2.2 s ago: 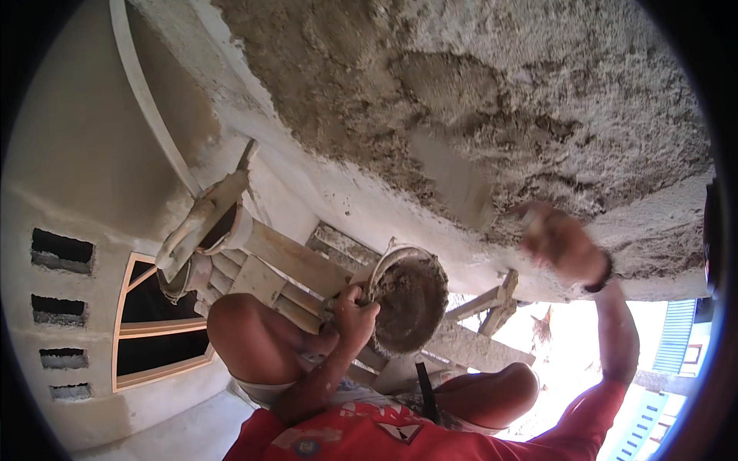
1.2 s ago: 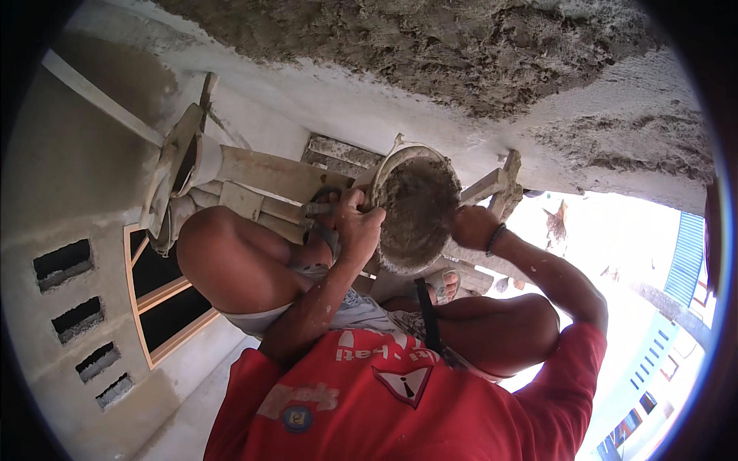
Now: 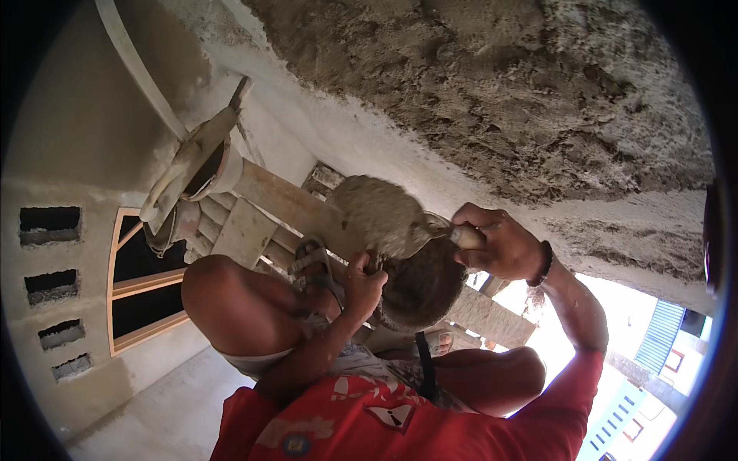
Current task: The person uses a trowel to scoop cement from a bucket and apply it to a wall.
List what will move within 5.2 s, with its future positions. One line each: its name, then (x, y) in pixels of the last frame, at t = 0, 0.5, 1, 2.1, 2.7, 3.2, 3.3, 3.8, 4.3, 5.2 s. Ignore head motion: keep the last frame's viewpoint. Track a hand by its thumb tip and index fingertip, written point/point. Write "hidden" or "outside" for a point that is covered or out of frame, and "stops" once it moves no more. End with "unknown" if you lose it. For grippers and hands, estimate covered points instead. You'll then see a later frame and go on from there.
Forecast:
cement bucket: (417, 282) (412, 269) (423, 271) (421, 271) (417, 271) (421, 271) (422, 276) (425, 271) stops
metal trowel: (387, 219) (487, 116) (411, 159) (500, 112) (437, 113) (463, 205) (455, 261) (422, 287) (429, 281) (428, 274)
left hand: (379, 273)/(374, 269) (377, 283)/(373, 267) (387, 280)/(381, 262) (386, 275)/(384, 262) (387, 273)/(385, 264) (388, 273)/(386, 261) (389, 274)/(388, 260) (389, 271)/(386, 269) (401, 276)/(395, 277) (398, 271)/(389, 271)
right hand: (462, 258)/(456, 232) (528, 151)/(520, 140) (443, 184)/(441, 173) (564, 178)/(566, 149) (508, 157)/(477, 132) (524, 256)/(517, 238) (504, 287)/(496, 271) (459, 302)/(452, 289) (470, 304)/(471, 299) (457, 308)/(460, 300)

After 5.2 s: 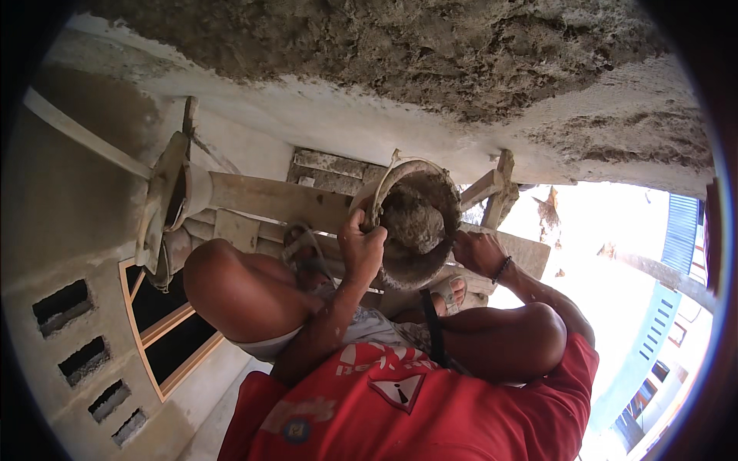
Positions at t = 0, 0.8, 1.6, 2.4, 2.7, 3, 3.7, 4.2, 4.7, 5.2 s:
cement bucket: (413, 224) (416, 221) (410, 220) (411, 220) (417, 222) (417, 220) (405, 222) (416, 227) (393, 205) (390, 195)
metal trowel: (416, 225) (480, 161) hidden (568, 64) (626, 80) (642, 83) hidden (453, 200) (399, 206) (386, 218)
left hand: (379, 230)/(369, 233) (376, 210)/(367, 208) (377, 216)/(372, 208) (375, 213)/(367, 199) (378, 211)/(370, 201) (378, 214)/(371, 207) (365, 222)/(362, 217) (378, 227)/(373, 225) (347, 214)/(346, 206) (343, 210)/(344, 188)
right hand: (458, 251)/(458, 242) (534, 230)/(537, 209) unknown

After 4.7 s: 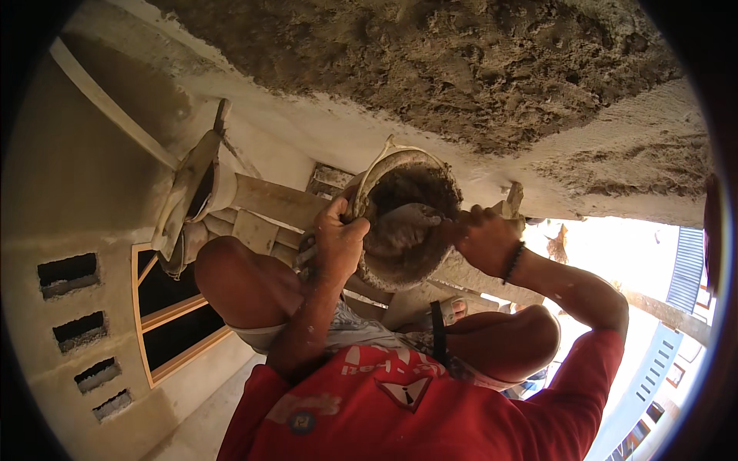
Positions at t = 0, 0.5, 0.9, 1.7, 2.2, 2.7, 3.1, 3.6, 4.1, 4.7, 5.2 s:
cement bucket: (406, 219) (404, 210) (394, 207) (348, 162) (315, 151) (222, 150) (210, 175) hidden hidden hidden hidden
metal trowel: (411, 222) (399, 232) (403, 212) (369, 165) (333, 81) hidden hidden (99, 35) (81, 60) (70, 118) (54, 76)
left hand: (364, 223)/(364, 216) (362, 219)/(364, 199) (345, 217)/(343, 213) (302, 164)/(290, 161) (272, 156)/(267, 149) (194, 219)/(191, 189) (168, 224)/(165, 193) unknown
right hand: (466, 238)/(456, 217) (439, 251)/(432, 238) (452, 236)/(453, 216) (431, 183)/(432, 168) (429, 112)/(427, 76) unknown

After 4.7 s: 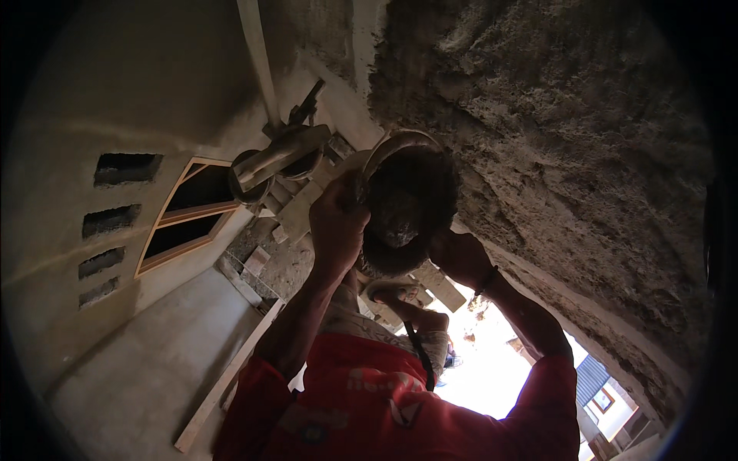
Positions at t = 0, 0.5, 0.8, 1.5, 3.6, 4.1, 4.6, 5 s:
cement bucket: (406, 204) (377, 186) (339, 189) (290, 260) (422, 247) (414, 241) (383, 226) (311, 231)
metal trowel: (398, 219) (391, 187) (378, 169) (434, 127) (421, 259) (414, 223) (394, 200) (328, 228)
left hand: (363, 206)/(358, 172) (336, 199)/(333, 164) (301, 205)/(294, 172) (265, 289)/(253, 264) (369, 254)/(359, 204) (353, 254)/(349, 215) (323, 247)/(319, 231) (265, 256)/(249, 226)
right hand: (431, 254)/(437, 244) (426, 227)/(431, 214) (422, 211)/(428, 202) (486, 145)/(475, 144) (441, 288)/(431, 271) (458, 272)/(466, 255) (447, 254)/(455, 220) (425, 295)/(429, 251)

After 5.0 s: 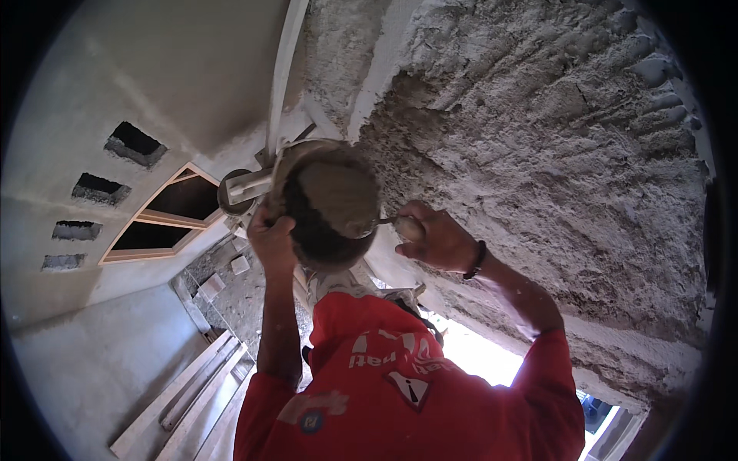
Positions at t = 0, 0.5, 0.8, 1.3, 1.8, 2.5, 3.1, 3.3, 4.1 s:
cement bucket: (325, 207) (266, 250) (298, 257) (379, 248) (409, 242) (430, 250) (420, 261) (413, 256) (286, 256)
metal trowel: (344, 199) (467, 149) (484, 191) (380, 236) (399, 240) (408, 271) (413, 255) (416, 243) (379, 217)
left hand: (288, 219)/(281, 196) (238, 272)/(225, 247) (268, 274)/(260, 248) (339, 251)/(338, 220) (374, 238)/(378, 208) (405, 247)/(408, 218) (390, 263)/(386, 235) (382, 261)/(380, 243) (262, 279)/(251, 260)
right hand: (399, 248)/(403, 221) (491, 160)/(482, 162) (505, 219)/(501, 206) (410, 262)/(399, 239) (428, 269)/(421, 251) (426, 300)/(422, 282) (435, 291)/(439, 279) (437, 283)/(443, 275) (425, 240)/(419, 238)

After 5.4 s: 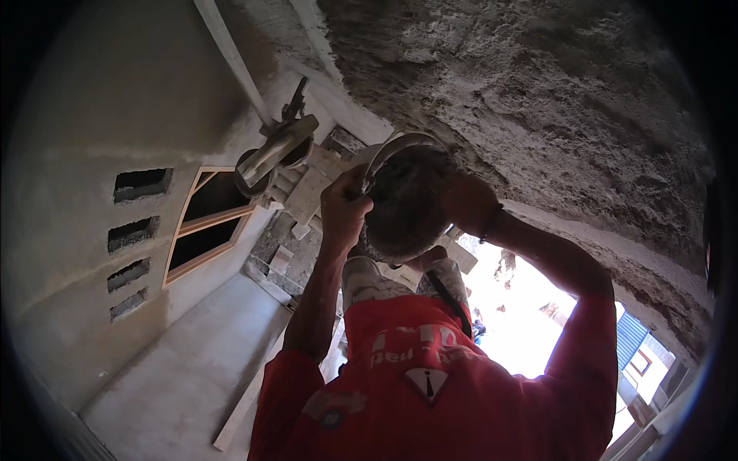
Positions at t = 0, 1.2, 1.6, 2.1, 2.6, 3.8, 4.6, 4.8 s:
cement bucket: (406, 197) (409, 183) (399, 188) (359, 194) (279, 235) (329, 242) (348, 229) (347, 231)
metal trowel: (406, 190) (411, 215) (403, 198) (408, 173) (373, 187) (413, 125) (453, 119) (435, 119)
left hand: (367, 202)/(367, 169) (388, 190)/(381, 160) (364, 205)/(351, 173) (330, 215)/(318, 191) (267, 264)/(255, 250) (308, 271)/(297, 252) (322, 256)/(309, 233) (322, 259)/(310, 237)
right hand: (437, 203)/(429, 182) (420, 246)/(417, 230) (441, 235)/(439, 217) (452, 210)/(456, 196) (424, 198)/(422, 196) (434, 148)/(435, 144) (477, 156)/(478, 146) (474, 157)/(471, 140)

